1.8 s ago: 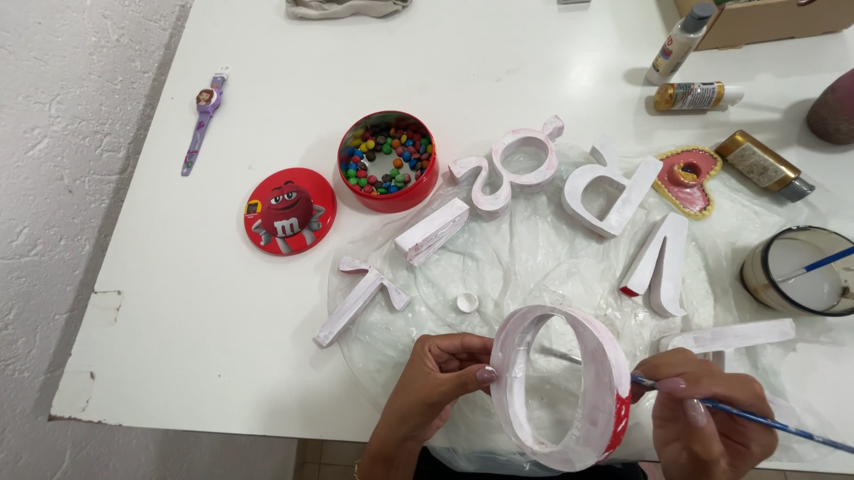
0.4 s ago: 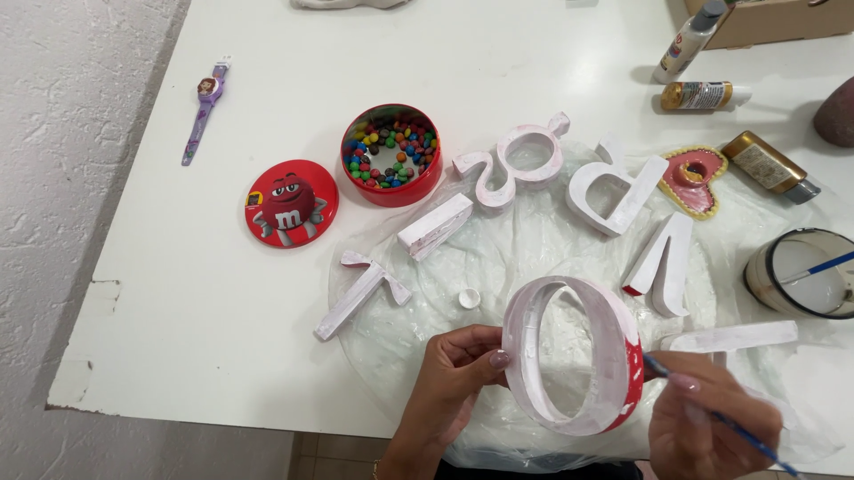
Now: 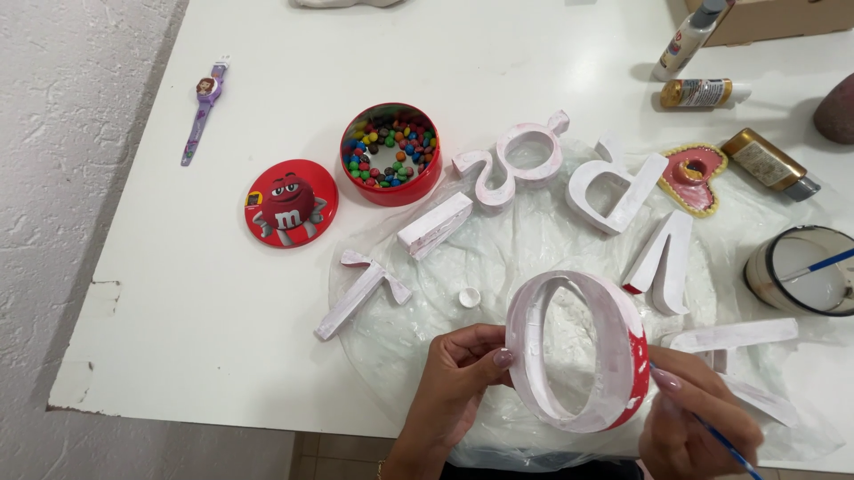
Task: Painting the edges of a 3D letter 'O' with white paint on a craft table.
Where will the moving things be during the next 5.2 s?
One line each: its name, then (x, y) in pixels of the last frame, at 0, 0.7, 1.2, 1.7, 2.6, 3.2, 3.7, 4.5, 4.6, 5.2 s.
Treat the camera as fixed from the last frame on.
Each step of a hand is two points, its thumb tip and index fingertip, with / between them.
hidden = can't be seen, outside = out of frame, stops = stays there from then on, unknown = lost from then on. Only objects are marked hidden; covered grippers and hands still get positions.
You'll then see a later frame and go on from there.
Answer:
3D letter O, white over red: (576, 351) (577, 354) (578, 354) (578, 357) (577, 360) (575, 362) (578, 366) (580, 369) stops
blue paintbrush with paint-speckled handle: (673, 391) (651, 390) (651, 411) (704, 405) (679, 417) (709, 428) (694, 401) (714, 425) (712, 404) (713, 405)
left hand: (511, 354)/(520, 337) (513, 355)/(522, 337) (514, 356)/(523, 337) (512, 356)/(521, 339) (513, 359)/(520, 343) (512, 361)/(518, 342) (515, 363)/(521, 342) (517, 369)/(521, 347) stops
right hand: (668, 387)/(662, 387) (679, 436)/(649, 397) (673, 420)/(646, 387) (723, 410)/(669, 394) (718, 424)/(659, 403) (719, 416)/(663, 408) (727, 403)/(671, 392) (737, 412)/(674, 429) (758, 402)/(691, 409) (750, 408)/(688, 414)

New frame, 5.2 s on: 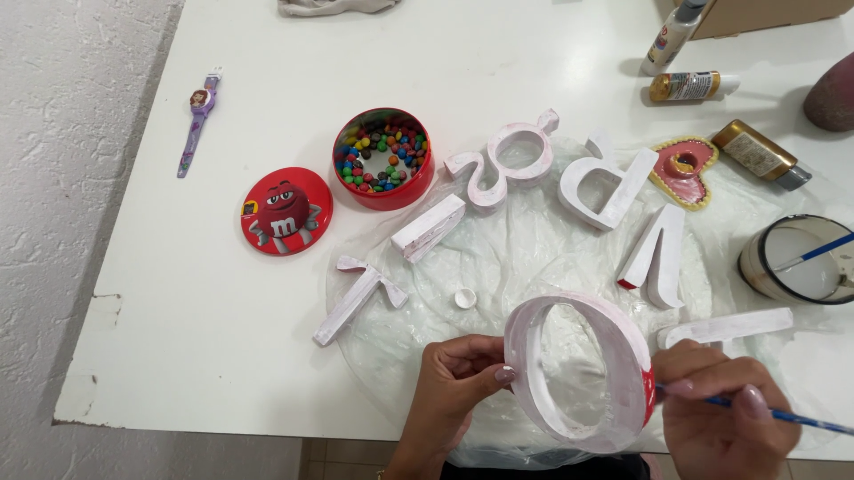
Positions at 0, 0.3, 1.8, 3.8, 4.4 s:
3D letter O, white over red: (579, 372) (579, 372) (576, 371) (552, 320) (555, 324)
blue paintbrush with paint-speckled handle: (707, 399) (718, 406) (697, 385) (631, 406) (617, 395)
left hand: (515, 371)/(518, 350) (515, 371)/(519, 350) (516, 372)/(519, 352) (503, 354)/(493, 327) (506, 360)/(491, 333)
right hand: (743, 400)/(683, 408) (748, 403)/(694, 423) (727, 388)/(679, 366) (680, 452)/(650, 418) (618, 402)/(598, 373)

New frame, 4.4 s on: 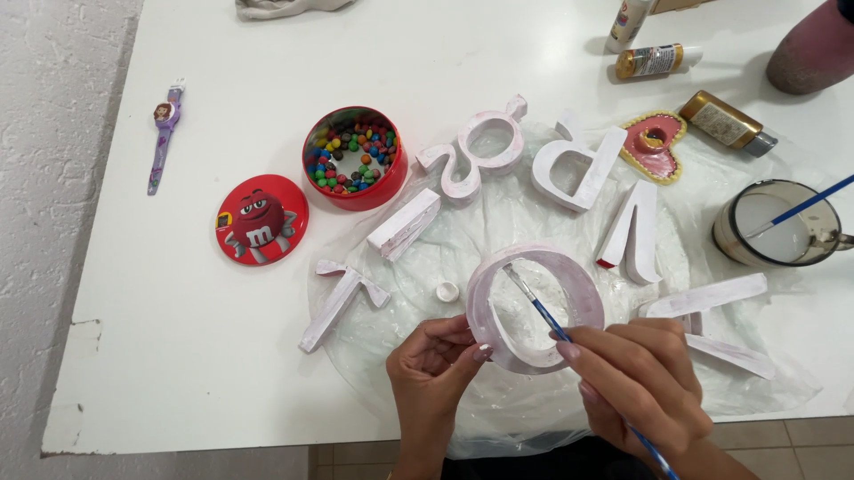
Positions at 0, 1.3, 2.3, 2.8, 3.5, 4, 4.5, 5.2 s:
3D letter O, white over red: (535, 308) (522, 311) (521, 309) (529, 332) (537, 329) stops
blue paintbrush with paint-speckled handle: (594, 373) (639, 374) (615, 410) (626, 427) (603, 405) (594, 411) (614, 406) (622, 403)
left hand: (489, 348)/(473, 323) (480, 348)/(465, 322) (485, 349)/(464, 323) (486, 357)/(468, 339) (498, 357)/(474, 341) (504, 355)/(483, 340) stops
right hand: (595, 381)/(575, 354) (679, 410)/(650, 369) (667, 398)/(613, 377) outside/(619, 450) (613, 402)/(582, 387) (587, 401)/(561, 383) (603, 406)/(575, 386) (628, 396)/(593, 379)

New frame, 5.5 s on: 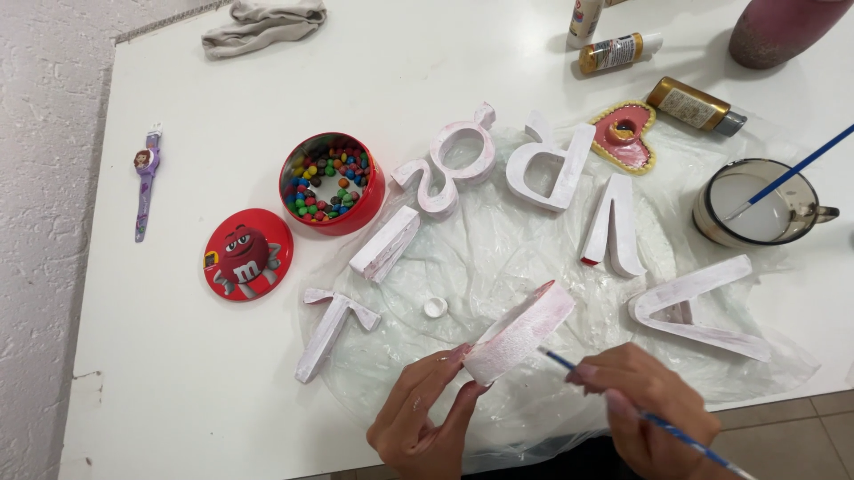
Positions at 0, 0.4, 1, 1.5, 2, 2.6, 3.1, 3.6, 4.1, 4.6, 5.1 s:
3D letter O, white over red: (519, 335) (498, 317) (515, 338) stops
blue paintbrush with paint-speckled handle: (632, 408) (623, 418) (694, 386) (702, 304) (546, 255) (552, 242) (606, 237) (581, 235) (456, 307) (495, 264) (521, 251)
left hand: (485, 372)/(458, 360) (466, 358)/(444, 344) (472, 361)/(451, 318) (442, 411)/(432, 378) (463, 448)/(441, 431) (494, 445)/(462, 439) (491, 433)/(460, 435) (493, 432)/(463, 426) (494, 431)/(454, 412) stops
right hand: (610, 396)/(579, 390) (650, 432)/(631, 417) (734, 415)/(691, 384) (685, 299)/(661, 285) (520, 273)/(520, 304) (518, 269)/(521, 279) (542, 256)/(542, 265) (534, 240)/(534, 249) (431, 309)/(431, 311) (464, 277)/(459, 285) (497, 276)/(499, 293)

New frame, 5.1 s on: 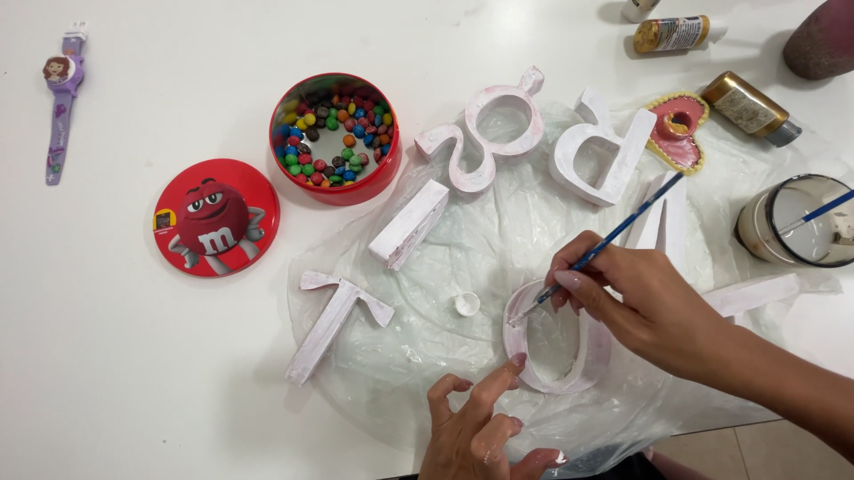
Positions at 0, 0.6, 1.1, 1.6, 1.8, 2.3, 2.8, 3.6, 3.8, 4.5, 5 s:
blue paintbrush with paint-speckled handle: (596, 248) (586, 262) (589, 245) (640, 229) (635, 222) (665, 233) (591, 248) (614, 237) (606, 235) (605, 254) (631, 218)
right hand: (566, 275)/(559, 292) (562, 285)/(553, 311) (560, 269)/(550, 289) (597, 249)/(587, 260) (587, 255)/(574, 265) (617, 250)/(600, 260) (566, 270)/(548, 288) (581, 259)/(562, 277) (565, 277)/(553, 288) (577, 276)/(562, 300) (589, 247)/(575, 256)

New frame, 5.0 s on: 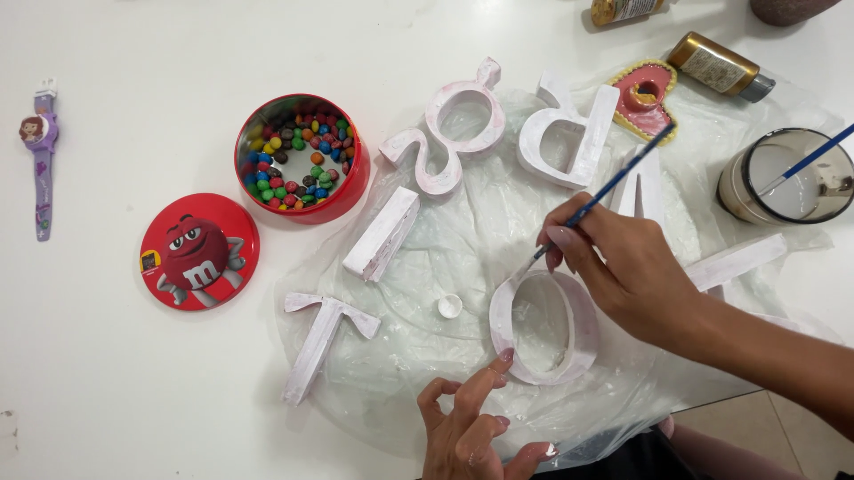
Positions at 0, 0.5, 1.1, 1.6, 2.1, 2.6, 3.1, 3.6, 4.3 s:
blue paintbrush with paint-speckled handle: (592, 203) (635, 223) (705, 309) (679, 397) (696, 402) (770, 401) (703, 416) (703, 408) (715, 430)
left hand: (545, 438)/(501, 431) (545, 441)/(504, 427) (549, 440)/(507, 427) (553, 438)/(511, 424) (553, 433)/(512, 422) stops
right hand: (554, 237)/(544, 247) (586, 247)/(574, 258) (655, 288)/(640, 278) (654, 367)/(627, 348) (658, 381)/(654, 366) (744, 415)/(702, 388) (642, 372)/(626, 350) (650, 386)/(633, 361) (656, 389)/(645, 373)

